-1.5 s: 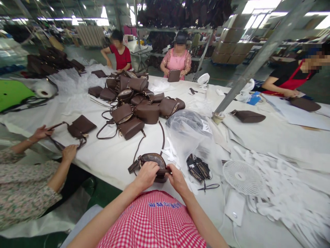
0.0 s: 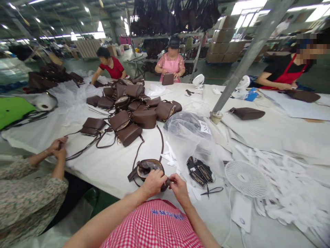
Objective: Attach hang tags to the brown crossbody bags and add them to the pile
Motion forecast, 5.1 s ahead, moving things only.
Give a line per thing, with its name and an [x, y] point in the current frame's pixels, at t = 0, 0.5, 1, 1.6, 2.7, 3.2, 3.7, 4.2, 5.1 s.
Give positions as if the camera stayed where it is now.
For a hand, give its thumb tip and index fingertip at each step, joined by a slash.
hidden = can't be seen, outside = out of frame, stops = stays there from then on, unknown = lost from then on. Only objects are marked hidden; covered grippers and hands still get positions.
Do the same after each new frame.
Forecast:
brown crossbody bag: [152, 173] [152, 173] [151, 173] [152, 175] [155, 178] [156, 178] [155, 180] [158, 180] [162, 184]
left hand: [163, 182]/[164, 181] [162, 182]/[163, 182] [163, 182]/[162, 183] [156, 170]/[155, 172] [147, 172]/[150, 162] [151, 172]/[152, 164] [146, 172]/[148, 172] [147, 180]/[154, 176] [150, 181]/[155, 179]
right hand: [170, 183]/[169, 181] [166, 183]/[167, 184] [164, 186]/[165, 179] [159, 180]/[162, 181] [160, 176]/[155, 167] [155, 169]/[155, 169] [154, 175]/[153, 172] [154, 179]/[153, 173] [157, 180]/[155, 175]

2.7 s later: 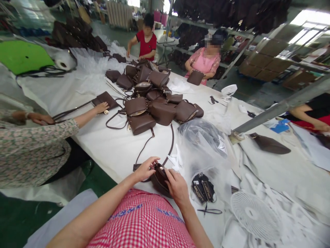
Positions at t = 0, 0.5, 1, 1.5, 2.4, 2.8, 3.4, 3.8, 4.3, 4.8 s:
brown crossbody bag: [161, 180] [164, 180] [163, 182] [166, 185] [169, 190] [170, 190] [170, 191] [172, 196] [170, 195] [168, 195]
left hand: [155, 170]/[160, 161] [159, 172]/[162, 165] [155, 171]/[155, 170] [155, 180]/[162, 178] [156, 181]/[162, 181] [160, 183]/[162, 181] [157, 182]/[161, 178] [163, 192]/[166, 183] [165, 191]/[165, 186] [165, 192]/[165, 190]
right hand: [167, 179]/[164, 169] [164, 170]/[163, 170] [163, 177]/[162, 173] [162, 181]/[161, 175] [166, 185]/[164, 177] [160, 184]/[158, 179] [160, 179]/[162, 176] [161, 178]/[163, 177] [175, 198]/[174, 189] [172, 197]/[172, 190]

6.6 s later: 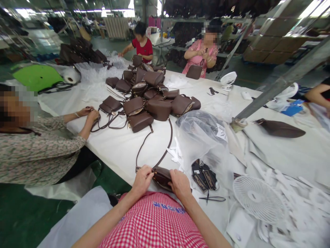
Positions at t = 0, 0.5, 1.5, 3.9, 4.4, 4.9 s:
brown crossbody bag: [140, 122] [140, 122] [140, 122] [142, 128] [143, 141] [154, 159]
left hand: [153, 173]/[153, 177] [154, 173]/[155, 176] [153, 168]/[151, 173] [138, 130]/[136, 130] [135, 142]/[136, 140] [143, 160]/[144, 161]

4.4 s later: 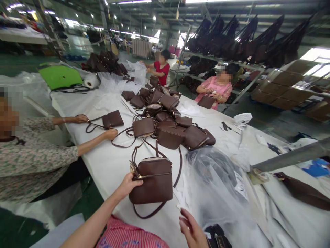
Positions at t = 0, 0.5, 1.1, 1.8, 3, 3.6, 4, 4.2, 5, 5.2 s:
brown crossbody bag: [152, 180] [166, 220] [163, 220] [162, 215] [162, 215] [162, 215] [162, 215] [162, 224] stops
bunch of black hang tags: [218, 237] [218, 237] [218, 237] [217, 238] outside outside outside outside hidden hidden
black hang tag with string: hidden hidden hidden hidden hidden [158, 237] outside outside hidden hidden
left hand: [143, 182]/[143, 177] [152, 221]/[153, 221] [143, 210]/[147, 205] [136, 222]/[139, 215] outside [161, 233]/outside [152, 242]/outside [142, 209]/[147, 210] [145, 203]/[150, 202] [145, 203]/[150, 202]

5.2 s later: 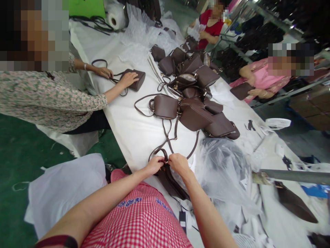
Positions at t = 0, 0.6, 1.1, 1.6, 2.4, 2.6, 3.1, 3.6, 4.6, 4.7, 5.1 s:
black hang tag with string: hidden [197, 212] hidden hidden hidden hidden [156, 157] [156, 159] [152, 168] stops
left hand: [162, 165]/[166, 165] [157, 161]/[158, 162] [159, 158]/[160, 157] [161, 160]/[160, 158] [158, 157]/[158, 155] [159, 157]/[162, 153] [154, 154]/[157, 154] [148, 156]/[151, 154] [152, 144]/[151, 148] [157, 150]/[153, 156] [160, 137]/[161, 137]
right hand: [170, 161]/[170, 162] [172, 163]/[168, 161] [162, 158]/[161, 160] [163, 158]/[161, 160] [170, 167]/[166, 161] [167, 161]/[164, 159] [160, 158]/[159, 157] [164, 163]/[163, 155] [175, 175]/[172, 169] [175, 176]/[172, 170] [173, 178]/[171, 168]

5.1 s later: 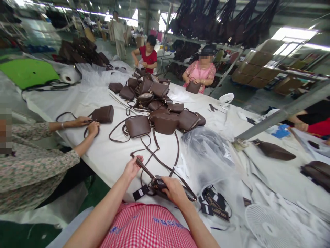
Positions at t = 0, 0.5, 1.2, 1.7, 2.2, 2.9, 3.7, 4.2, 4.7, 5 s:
brown crossbody bag: [168, 189] [173, 202] [175, 205] [171, 193] [172, 189] [171, 190] [167, 186] [167, 186] [164, 183] [164, 184]
left hand: [140, 157]/[140, 156] [169, 194]/[170, 193] [168, 170]/[164, 172] [179, 169]/[178, 170] [143, 141]/[142, 142] [177, 151]/[173, 153] [159, 142]/[158, 146] [162, 139]/[159, 146] [165, 151]/[165, 154] [155, 143]/[152, 148]
right hand: [165, 189]/[159, 181] [166, 174]/[162, 161] [265, 146]/[258, 143] [187, 176]/[179, 159] [209, 168]/[212, 175] [182, 160]/[187, 167] [175, 163]/[180, 171] [159, 169]/[162, 153] [159, 163]/[157, 161] [172, 174]/[173, 176]

